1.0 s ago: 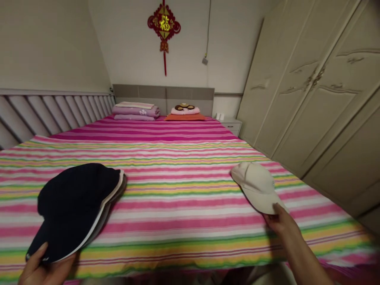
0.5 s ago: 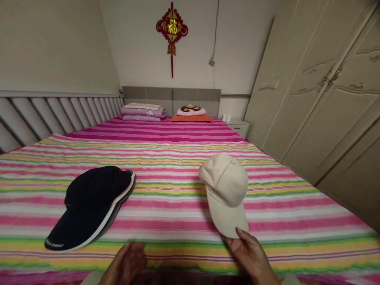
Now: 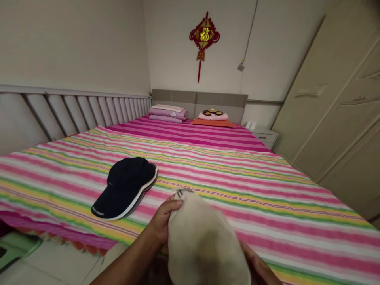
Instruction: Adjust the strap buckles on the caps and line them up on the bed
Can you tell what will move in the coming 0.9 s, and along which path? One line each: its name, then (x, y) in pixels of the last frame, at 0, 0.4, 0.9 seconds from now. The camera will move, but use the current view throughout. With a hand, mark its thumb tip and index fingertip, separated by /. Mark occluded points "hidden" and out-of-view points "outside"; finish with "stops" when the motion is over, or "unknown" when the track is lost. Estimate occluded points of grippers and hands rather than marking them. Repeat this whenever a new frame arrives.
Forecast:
beige baseball cap: (205, 241) (201, 261) (197, 265)
left hand: (184, 205)/(190, 199) (195, 227)/(198, 225) (200, 229)/(200, 235)
right hand: (254, 246)/(228, 235) (212, 229)/(212, 234) (211, 231)/(216, 233)

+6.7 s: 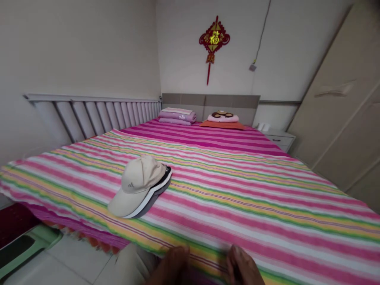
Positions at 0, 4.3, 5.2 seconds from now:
beige baseball cap: (138, 182) (224, 232) (232, 257)
right hand: (235, 239)/(232, 266) (268, 224)/(253, 212) (282, 275)/(262, 252)

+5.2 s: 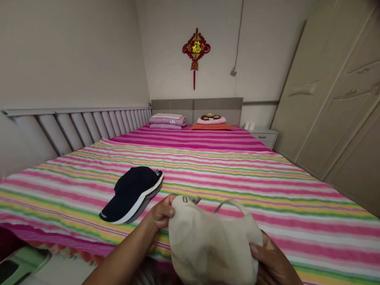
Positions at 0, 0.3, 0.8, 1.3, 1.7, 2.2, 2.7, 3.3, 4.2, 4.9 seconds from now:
beige baseball cap: (213, 241) (210, 245) (201, 247) (197, 248) (199, 249) (194, 247) (194, 250) (196, 256) (201, 250) (200, 249)
left hand: (175, 215)/(184, 210) (182, 211)/(189, 205) (197, 199)/(196, 199) (203, 202)/(203, 206) (209, 204)/(210, 206) (202, 214)/(203, 199) (203, 217)/(204, 197) (205, 206)/(207, 199) (205, 206)/(208, 197) (206, 213)/(208, 199)
right hand: (250, 248)/(238, 233) (253, 252)/(242, 246) (255, 237)/(245, 242) (244, 209)/(234, 212) (221, 197)/(220, 213) (219, 197)/(221, 206) (217, 199)/(219, 208) (219, 198)/(221, 209) (221, 204)/(225, 215) (220, 209)/(226, 220)

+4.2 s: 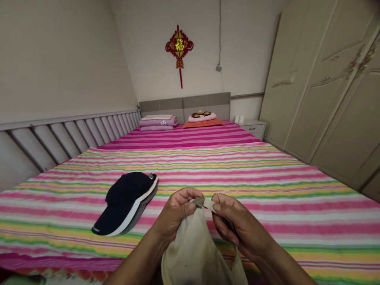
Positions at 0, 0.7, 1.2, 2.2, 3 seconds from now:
beige baseball cap: (195, 252) (194, 252) (196, 253) (199, 262) (195, 269)
left hand: (196, 206)/(199, 197) (198, 213)/(199, 199) (200, 215)/(203, 199) (201, 225)/(200, 211) (201, 232)/(200, 217)
right hand: (212, 202)/(217, 212) (211, 207)/(218, 217) (210, 209)/(220, 218) (210, 213)/(213, 228) (207, 212)/(212, 228)

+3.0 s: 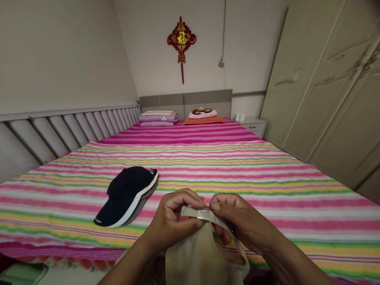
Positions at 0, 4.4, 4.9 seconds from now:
beige baseball cap: (199, 257) hidden (210, 230)

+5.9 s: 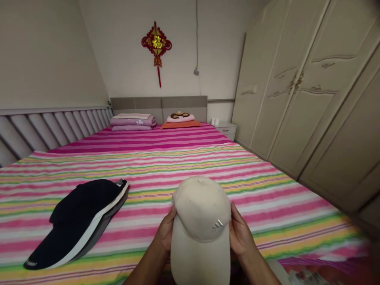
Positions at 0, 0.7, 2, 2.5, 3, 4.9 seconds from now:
beige baseball cap: (201, 226) (209, 202) (241, 184) stops
navy baseball cap: (77, 216) (77, 216) (77, 216) (77, 216) (77, 216) (79, 188)
left hand: (179, 208)/(189, 210) (195, 199)/(201, 195) (213, 231)/(213, 229) (213, 231)/(214, 229) (203, 242)/(204, 236) (62, 233)/(55, 225)
right hand: (229, 201)/(219, 201) (234, 226)/(227, 216) (253, 200)/(254, 196) (255, 211)/(257, 211) (208, 240)/(210, 247) (179, 238)/(184, 247)

